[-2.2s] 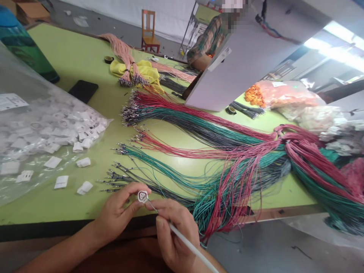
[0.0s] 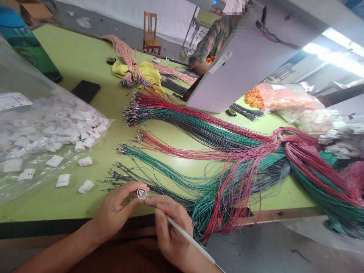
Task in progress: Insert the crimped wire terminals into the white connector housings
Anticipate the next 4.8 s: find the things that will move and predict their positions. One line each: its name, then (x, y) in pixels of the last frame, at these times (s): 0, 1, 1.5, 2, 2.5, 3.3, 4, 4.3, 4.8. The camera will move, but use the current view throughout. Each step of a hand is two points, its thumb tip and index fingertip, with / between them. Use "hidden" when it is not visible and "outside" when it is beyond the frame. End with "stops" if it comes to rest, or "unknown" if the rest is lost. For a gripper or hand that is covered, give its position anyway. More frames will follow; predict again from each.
white connector housing: (142, 194) (137, 186) (134, 179) (133, 180) (134, 185) (140, 194) stops
white-handled pick tool: (187, 236) (163, 227) (185, 233) (191, 235) (184, 233) (181, 250) (169, 253) (169, 251) (172, 249)
left hand: (143, 196)/(146, 190) (136, 187)/(140, 182) (135, 178)/(140, 175) (134, 179)/(138, 174) (138, 186)/(138, 174) (139, 195)/(141, 189) (140, 196)/(140, 191) (141, 195)/(138, 190) (142, 195)/(139, 187)
right hand: (159, 211)/(156, 208) (146, 195)/(143, 203) (161, 196)/(154, 190) (163, 198)/(157, 199) (159, 203)/(159, 204) (156, 214)/(154, 216) (151, 218)/(148, 216) (150, 217)/(148, 214) (151, 215)/(149, 213)

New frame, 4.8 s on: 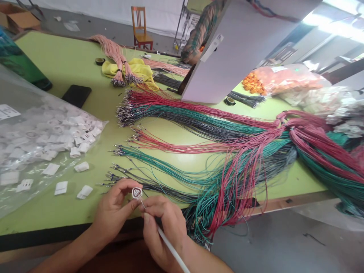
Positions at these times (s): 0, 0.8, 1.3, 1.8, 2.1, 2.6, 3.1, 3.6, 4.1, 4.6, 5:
white connector housing: (136, 193) (136, 193) (137, 194) (137, 194) (137, 195) (135, 194) (135, 193) (134, 194) (130, 184) (124, 187) (129, 187)
white-handled pick tool: (172, 249) (177, 249) (184, 241) (185, 239) (182, 236) (181, 235) (183, 220) (182, 220) (223, 216) (153, 171) (165, 166)
left hand: (140, 196)/(137, 188) (139, 195)/(136, 188) (138, 195)/(138, 190) (136, 194)/(137, 191) (137, 195)/(136, 191) (137, 194)/(134, 190) (135, 194)/(134, 190) (136, 193)/(134, 190) (133, 187)/(130, 177) (127, 186)/(127, 178) (131, 185)/(133, 179)
right hand: (150, 215)/(146, 214) (152, 215)/(149, 219) (152, 209)/(151, 217) (155, 207)/(153, 215) (153, 207)/(150, 214) (152, 206)/(150, 214) (153, 200)/(151, 207) (153, 200)/(151, 208) (189, 186)/(178, 201) (157, 171)/(154, 173) (159, 170)/(159, 169)

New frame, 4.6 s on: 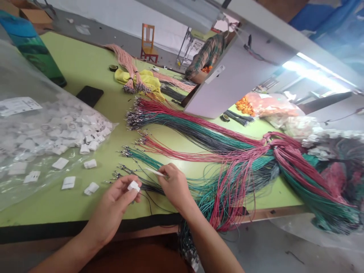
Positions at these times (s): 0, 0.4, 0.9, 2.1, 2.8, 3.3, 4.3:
white connector housing: (134, 187) (137, 187) (134, 184) (139, 190) (134, 185) (141, 194) (142, 194)
white-handled pick tool: (158, 174) (172, 169) (158, 187) (154, 194) (161, 191) (198, 188) (190, 214)
left hand: (138, 185)/(135, 179) (140, 185)/(140, 180) (134, 182)/(137, 176) (142, 189)/(140, 184) (135, 182)/(136, 178) (144, 196)/(142, 186) (143, 197)/(144, 186)
right hand: (162, 174)/(159, 176) (167, 173)/(167, 172) (152, 189)/(148, 192) (152, 192)/(148, 197) (157, 186)/(154, 193) (187, 185)/(168, 187) (161, 203)/(156, 199)

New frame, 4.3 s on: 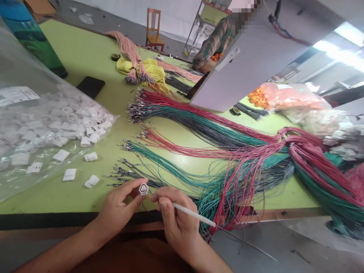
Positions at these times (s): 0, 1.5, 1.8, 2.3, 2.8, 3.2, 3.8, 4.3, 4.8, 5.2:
white connector housing: (143, 189) (145, 194) (143, 192) (144, 191) (145, 191) (148, 197) (133, 183) (106, 164) (112, 174) (100, 173)
white-handled pick tool: (193, 214) (207, 190) (203, 213) (200, 219) (194, 220) (183, 176) (197, 206) (169, 220) (167, 205) (162, 199)
left hand: (144, 192)/(146, 181) (143, 196)/(149, 186) (141, 196)/(147, 185) (143, 196)/(149, 184) (143, 195)/(149, 186) (146, 199)/(156, 193) (132, 186)/(138, 181) (109, 168)/(114, 164) (119, 176)/(122, 163) (99, 165)/(113, 168)
right hand: (161, 200)/(155, 196) (183, 184)/(172, 194) (169, 200)/(158, 201) (164, 202)/(156, 201) (160, 200)/(155, 200) (165, 174)/(161, 190) (173, 186)/(164, 181) (152, 195)/(148, 198) (149, 184)/(144, 184) (146, 179)/(142, 180)

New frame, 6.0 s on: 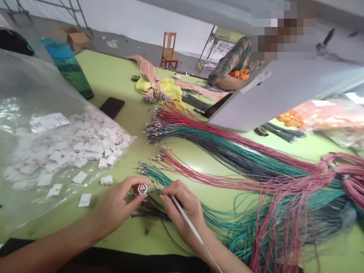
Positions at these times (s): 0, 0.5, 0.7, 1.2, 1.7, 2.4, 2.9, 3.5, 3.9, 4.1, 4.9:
white connector housing: (142, 189) (143, 191) (143, 191) (134, 174) hidden hidden hidden hidden hidden hidden hidden
white-handled pick tool: (187, 218) (185, 228) (185, 228) (182, 213) (182, 213) (180, 211) (179, 210) (178, 214) (173, 202) (180, 188) hidden
handful of white connector housings: (96, 190) (96, 190) (96, 190) (96, 190) (96, 190) (96, 190) (96, 190) (96, 190) (109, 200) (107, 191) (110, 247)
left hand: (143, 192)/(146, 183) (142, 193)/(147, 186) (141, 193)/(146, 186) (131, 175)/(134, 168) unknown
right hand: (165, 195)/(162, 195) (163, 201)/(159, 205) (163, 200)/(159, 206) (165, 193)/(163, 203) (165, 194)/(163, 202) (162, 194)/(161, 200) (162, 194)/(160, 199) (165, 193)/(160, 193) (169, 199)/(167, 200) (180, 198)/(180, 209) unknown

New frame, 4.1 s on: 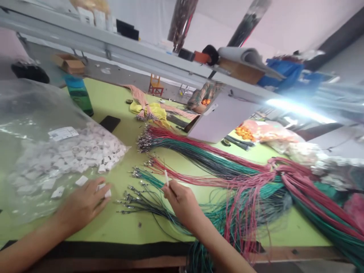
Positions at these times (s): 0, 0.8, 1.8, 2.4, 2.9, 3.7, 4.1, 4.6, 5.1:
handful of white connector housings: (106, 191) (115, 225) (136, 230) (135, 228) (137, 222) (137, 224) stops
black wire with crimped terminal: hidden hidden hidden (168, 211) (155, 213) (154, 216) (153, 216) (151, 217) (155, 212)
left hand: (106, 195)/(109, 188) (123, 207)/(123, 213) (146, 211)/(145, 214) (144, 208)/(143, 214) (145, 203)/(146, 204) (147, 205)/(146, 207) (148, 206)/(147, 209) stops

